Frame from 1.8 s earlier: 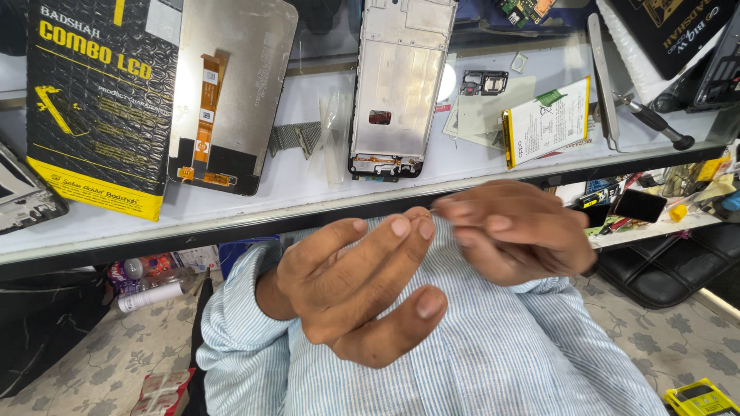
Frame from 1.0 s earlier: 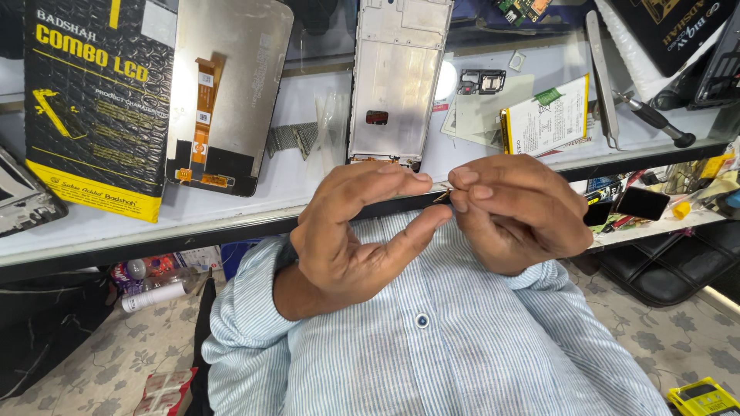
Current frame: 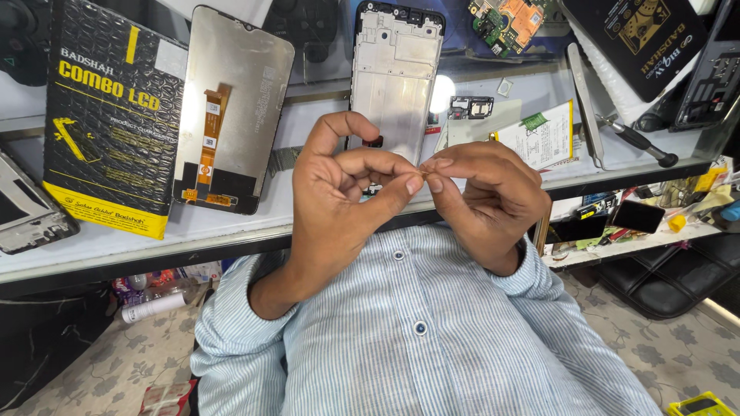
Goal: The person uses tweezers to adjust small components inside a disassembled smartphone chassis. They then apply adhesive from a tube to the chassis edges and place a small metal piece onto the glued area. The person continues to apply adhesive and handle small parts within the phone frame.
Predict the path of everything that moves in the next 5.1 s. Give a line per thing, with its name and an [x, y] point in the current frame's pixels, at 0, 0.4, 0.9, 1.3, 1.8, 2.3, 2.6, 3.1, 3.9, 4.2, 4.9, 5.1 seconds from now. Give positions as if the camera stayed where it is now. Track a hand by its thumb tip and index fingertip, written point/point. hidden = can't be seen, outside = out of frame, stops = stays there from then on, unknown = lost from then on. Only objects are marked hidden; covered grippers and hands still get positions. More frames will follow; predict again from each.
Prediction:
silver phone chassis with black rim: [393, 95] [393, 95] [393, 95] [393, 95] [393, 95] [398, 105] [407, 118] stops
tiny orange button flex cable: [423, 174] [430, 177] [431, 176] [421, 176] [435, 157] [431, 151] [421, 147] [381, 143] [373, 126] [375, 121] stops
left hand: [412, 178]/[378, 129] [409, 183]/[386, 127] [416, 191]/[382, 129] [409, 183]/[370, 141] [382, 160]/[362, 143] [377, 147]/[359, 127] [400, 179]/[375, 150] [368, 139]/[354, 98] [356, 88]/[340, 53] [366, 96]/[342, 52] stops
right hand: [433, 174]/[444, 160] [442, 172]/[454, 159] [440, 170]/[451, 160] [440, 172]/[446, 154] [442, 164]/[450, 154] [441, 155]/[451, 145] [436, 155]/[443, 145] [428, 160]/[436, 144] [387, 159]/[390, 135] [390, 152]/[397, 118] [388, 141]/[383, 107] [389, 142]/[379, 106]

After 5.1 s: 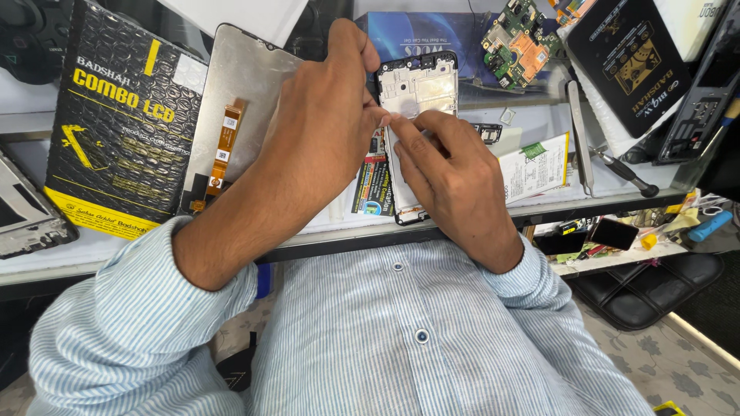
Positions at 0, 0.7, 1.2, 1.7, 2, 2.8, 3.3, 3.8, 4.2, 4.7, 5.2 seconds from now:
silver phone chassis with black rim: [421, 132] [426, 127] [419, 134] [417, 138] [418, 146] [456, 212] [454, 218] stops
tiny orange button flex cable: [386, 131] [394, 124] [383, 125] [384, 124] [391, 135] [434, 203] [436, 209] [439, 215] [438, 208] [436, 206] [441, 211]
left hand: [385, 105]/[364, 63] [373, 172]/[355, 115] [391, 240]/[364, 187] [398, 211]/[370, 160] [409, 209]/[391, 165] [418, 266]/[417, 234] [418, 272]/[418, 239] [423, 281]/[420, 247] [423, 273]/[419, 243] [419, 272]/[417, 241] [425, 276]/[420, 241]
right hand: [400, 151]/[393, 116] [415, 155]/[403, 108] [444, 173]/[450, 145] [448, 177]/[456, 157] [449, 181]/[459, 163] [451, 194]/[464, 128] [452, 202]/[461, 135] [452, 212]/[456, 160] [449, 204]/[452, 146] [446, 200]/[450, 147] [453, 207]/[460, 152]

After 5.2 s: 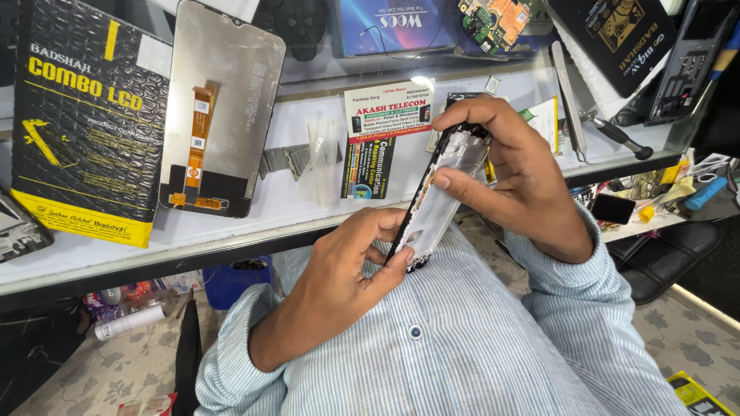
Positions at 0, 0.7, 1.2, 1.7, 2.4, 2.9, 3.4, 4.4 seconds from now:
silver phone chassis with black rim: [439, 200] [445, 227] [361, 162] [372, 133] [356, 119] [348, 126] [348, 126] [386, 133]
tiny orange button flex cable: [424, 187] [463, 210] [383, 138] [369, 99] [360, 74] [357, 77] [357, 77] [384, 117]
blue G-20 adhesive tube: hidden hidden hidden hidden [673, 45] [504, 243] [489, 186] [557, 172]
small white tube cap: hidden hidden hidden hidden hidden [399, 252] [417, 234] outside
left hand: [412, 256]/[406, 220] [430, 273]/[422, 232] [330, 199]/[320, 173] [335, 140]/[321, 116] [378, 185]/[350, 139] [411, 260]/[403, 238] [410, 251]/[399, 242] [375, 162]/[354, 113]
right hand: [438, 183]/[442, 123] [468, 198]/[498, 148] [528, 152]/[574, 110] unknown

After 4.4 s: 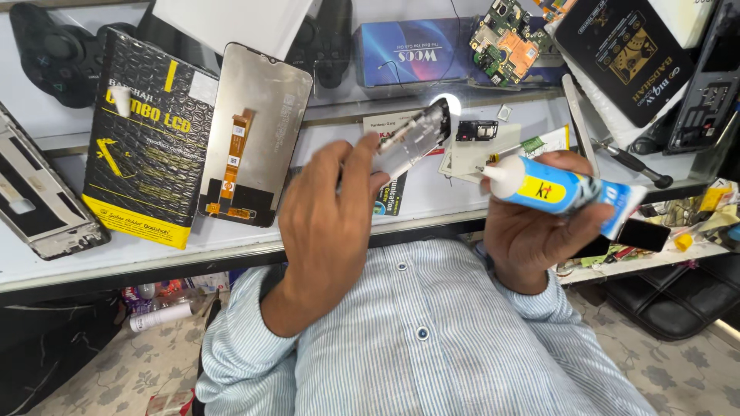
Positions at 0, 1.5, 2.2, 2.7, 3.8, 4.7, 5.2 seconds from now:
silver phone chassis with black rim: [393, 153] [395, 166] [396, 168] [397, 168] [400, 170] [400, 167] [387, 141]
tiny orange button flex cable: [391, 139] hidden hidden hidden hidden hidden [354, 128]
blue G-20 adhesive tube: [561, 192] [548, 228] [545, 234] [549, 235] [567, 226] [662, 221] [562, 199]
left hand: [386, 178]/[367, 135] [401, 198]/[401, 185] [402, 200]/[401, 185] [403, 199]/[402, 186] [402, 198]/[402, 187] [386, 189]/[380, 171] [366, 168]/[341, 142]
right hand: [614, 213]/[551, 168] [515, 222]/[503, 182] [504, 231]/[502, 184] [505, 232]/[502, 186] [529, 221]/[539, 181] [712, 258]/[647, 194] [614, 173]/[545, 198]

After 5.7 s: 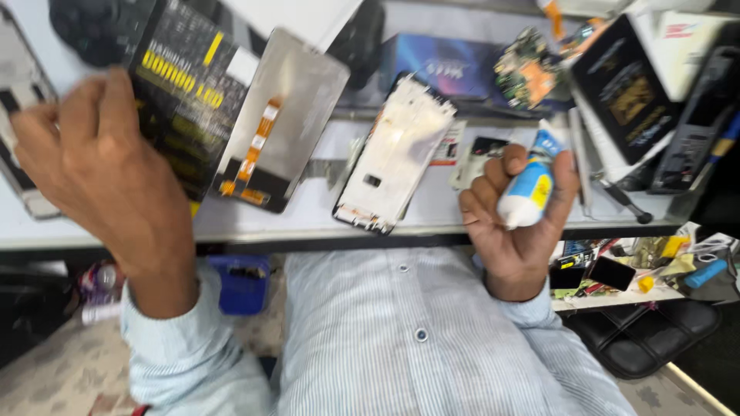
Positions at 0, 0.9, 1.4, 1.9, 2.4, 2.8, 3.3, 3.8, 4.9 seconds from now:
blue G-20 adhesive tube: [531, 185] [669, 168] [701, 154] [686, 147] [680, 150] [666, 154] [659, 157] [639, 159] [652, 152]
small white tube cap: hidden hidden [379, 228] [432, 228] [433, 232] [430, 231] [434, 243] [433, 248] [426, 225]
left hand: [118, 112]/[112, 81] [77, 93]/[83, 41] [359, 221]/[358, 210] [432, 247]/[419, 211] [430, 247]/[421, 215] [427, 247]/[417, 215] [440, 256]/[428, 229] [439, 259]/[428, 235] [438, 237]/[428, 215]
right hand: [573, 152]/[521, 181] [566, 160]/[517, 158] [574, 185]/[513, 160] [544, 220]/[504, 172] [544, 222]/[503, 175] [540, 224]/[499, 177] [542, 224]/[504, 178] [539, 227]/[504, 178] [518, 237]/[506, 182]

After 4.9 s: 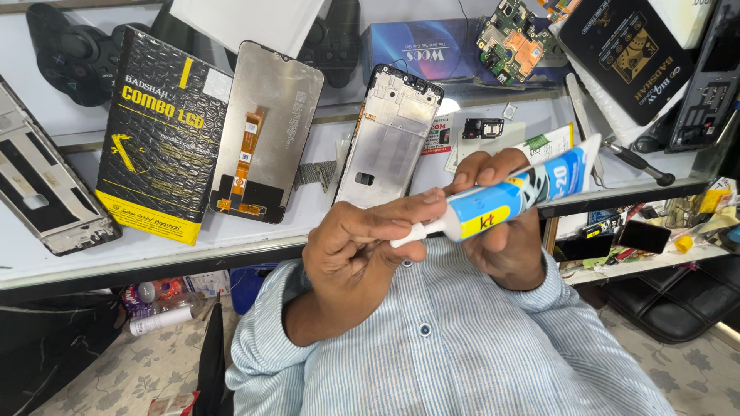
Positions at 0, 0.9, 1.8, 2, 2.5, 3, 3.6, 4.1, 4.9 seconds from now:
silver phone chassis with black rim: [388, 143] [387, 152] [392, 165] [404, 186] [391, 191] [397, 187] [394, 186] [386, 187] [388, 192]
blue G-20 adhesive tube: [511, 196] outside [687, 14] stops
small white tube cap: [408, 236] hidden [680, 40] stops
left hand: [416, 248]/[403, 228] [384, 198]/[338, 164] [377, 213]/[352, 205] [379, 223]/[362, 214] [377, 215]/[375, 196] [429, 216]/[412, 196] [424, 216]/[408, 197] [419, 215]/[407, 199] [415, 220]/[418, 227]
right hand: [502, 237]/[488, 180] [717, 24]/[707, 39] [422, 250]/[416, 196] [445, 216]/[454, 184] [436, 200]/[446, 176] [436, 203]/[443, 182] [435, 212]/[442, 198] [431, 210]/[435, 193] [435, 213]/[435, 201]

